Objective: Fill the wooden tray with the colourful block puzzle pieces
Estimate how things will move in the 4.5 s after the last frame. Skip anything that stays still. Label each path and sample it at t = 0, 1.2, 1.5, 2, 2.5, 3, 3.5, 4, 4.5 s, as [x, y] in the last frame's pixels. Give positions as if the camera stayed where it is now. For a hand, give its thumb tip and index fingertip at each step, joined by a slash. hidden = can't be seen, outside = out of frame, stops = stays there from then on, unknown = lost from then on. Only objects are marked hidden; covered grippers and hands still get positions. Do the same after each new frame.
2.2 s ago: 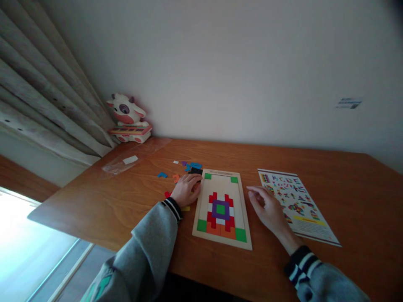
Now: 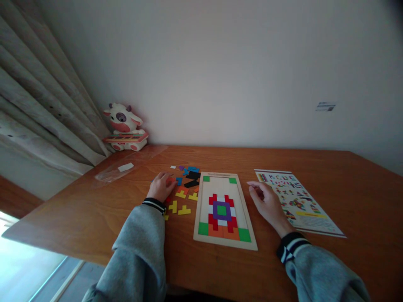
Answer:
orange puzzle piece: [171, 180] [213, 186] [213, 189] stops
orange puzzle piece: [182, 190] [182, 190] [182, 190] [182, 190] [182, 190] [182, 190] [182, 190] [185, 187] [214, 189]
left hand: [176, 180]/[175, 175] [210, 187]/[213, 186] [211, 190]/[214, 190] [214, 196]/[216, 191] [215, 197]/[216, 193] [201, 185]/[204, 183] [187, 193]/[189, 191] [189, 190]/[191, 184] [215, 197]/[217, 194]
right hand: [251, 188]/[248, 184] [218, 187]/[217, 187] [219, 190]/[217, 189] [218, 190]/[217, 189] [219, 192]/[217, 191] [221, 190]/[218, 190] [230, 186]/[227, 187] [234, 186]/[231, 185] [219, 191]/[215, 190]

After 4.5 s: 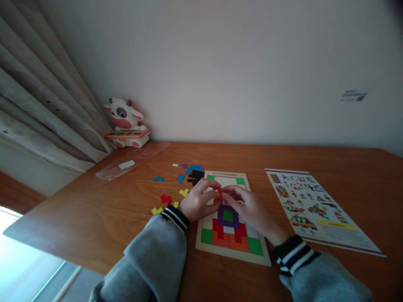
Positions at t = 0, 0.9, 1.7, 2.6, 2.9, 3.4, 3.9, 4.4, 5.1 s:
orange puzzle piece: [219, 192] [234, 196] [233, 198] [240, 195] stops
left hand: [220, 200]/[222, 197] [221, 205]/[224, 201] [215, 196]/[219, 194] [198, 187]/[200, 184] [199, 189]/[200, 185] [194, 187]/[197, 184] [193, 188]/[195, 183] [195, 211]/[195, 198] [175, 208]/[174, 196]
right hand: [225, 194]/[220, 192] [236, 192]/[233, 193] [237, 192]/[233, 191] [250, 188]/[245, 183] stops

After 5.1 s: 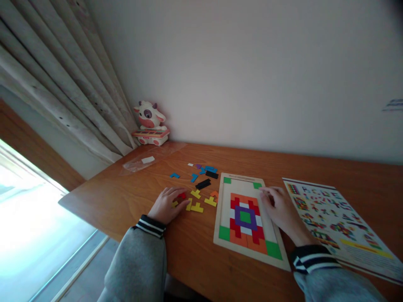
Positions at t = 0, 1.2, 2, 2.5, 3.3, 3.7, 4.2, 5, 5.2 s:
yellow T-shaped puzzle piece: [211, 201] [211, 201] [204, 193] hidden hidden [234, 216] [233, 218] [233, 215] [233, 215]
red puzzle piece: [182, 196] hidden [185, 182] stops
left hand: [189, 202]/[189, 191] [212, 194]/[214, 182] [207, 196]/[212, 184] [203, 189]/[211, 184] [228, 222]/[237, 222] [229, 224]/[234, 224] [228, 226]/[232, 226] [227, 222]/[232, 221] [228, 221]/[233, 220]
right hand: [263, 194]/[260, 189] [272, 196]/[264, 190] stops

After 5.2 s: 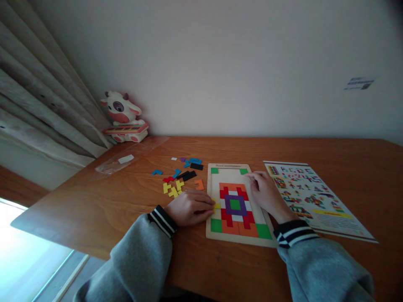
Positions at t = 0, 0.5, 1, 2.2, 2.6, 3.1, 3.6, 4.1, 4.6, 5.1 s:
purple puzzle piece: [183, 159] [183, 159] [183, 159] hidden hidden [217, 190] [217, 200] [215, 214] stops
left hand: [213, 212]/[218, 211] [213, 212]/[216, 212] [191, 180]/[196, 174] [181, 166]/[185, 164] [182, 165]/[182, 164] [212, 191]/[214, 191] [209, 201]/[210, 193] [208, 204]/[210, 203] [210, 207]/[212, 204] [212, 211]/[216, 203]
right hand: [252, 180]/[245, 176] [252, 181]/[245, 176] [252, 181]/[245, 175] [252, 180]/[245, 175] [252, 180]/[245, 176] [227, 189]/[224, 183] [220, 200]/[217, 197] [221, 214]/[216, 212] [218, 210]/[216, 201] [218, 211]/[215, 202]

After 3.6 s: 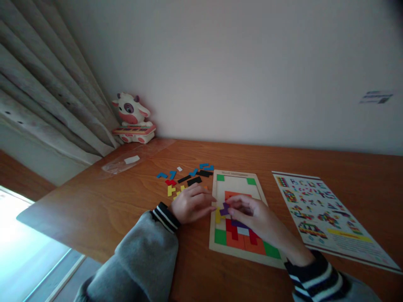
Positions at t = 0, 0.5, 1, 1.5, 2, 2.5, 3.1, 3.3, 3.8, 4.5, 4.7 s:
purple puzzle piece: [225, 210] [221, 225] stops
black bar puzzle piece: [203, 174] [203, 174] [203, 174] [203, 174] [203, 174] [203, 174] [205, 178] [206, 179] [231, 192] [264, 215] [264, 218]
black bar puzzle piece: [195, 182] [195, 182] [195, 182] [195, 182] [195, 182] [195, 182] [195, 182] [195, 182] [195, 182] [203, 181] [205, 183]
left hand: [216, 210]/[217, 202] [215, 214]/[217, 212] [217, 216]/[219, 213] [219, 222]/[222, 213] [220, 227]/[223, 214] [219, 225]/[227, 218] [211, 179]/[211, 174] [211, 181]/[209, 176] [230, 201]/[233, 181] [207, 186]/[203, 178] [207, 186]/[204, 181]
right hand: [228, 210]/[224, 206] [227, 225]/[222, 223] [224, 220]/[222, 210] [224, 221]/[221, 211] [231, 208]/[226, 205] [239, 198]/[234, 194] [259, 185]/[256, 181] [272, 180]/[269, 177] [250, 191]/[244, 187] [261, 212]/[257, 203] [260, 213]/[258, 206]

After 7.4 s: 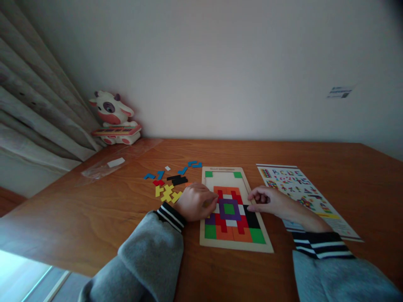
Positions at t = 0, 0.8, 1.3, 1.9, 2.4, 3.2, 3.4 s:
black bar puzzle piece: [180, 181] [180, 181] [185, 181] [186, 182] [231, 199] [248, 193] [245, 194]
left hand: [216, 199]/[218, 200] [179, 185]/[185, 182] [178, 185]/[187, 180] [184, 182]/[190, 180] [218, 205]/[224, 198] [181, 182]/[185, 179] [175, 183]/[182, 178]
right hand: [247, 206]/[249, 201] [257, 175]/[255, 175] [259, 174]/[257, 172] [258, 174]/[254, 173] [225, 204]/[222, 200] [244, 185]/[241, 183] [241, 187]/[240, 183]

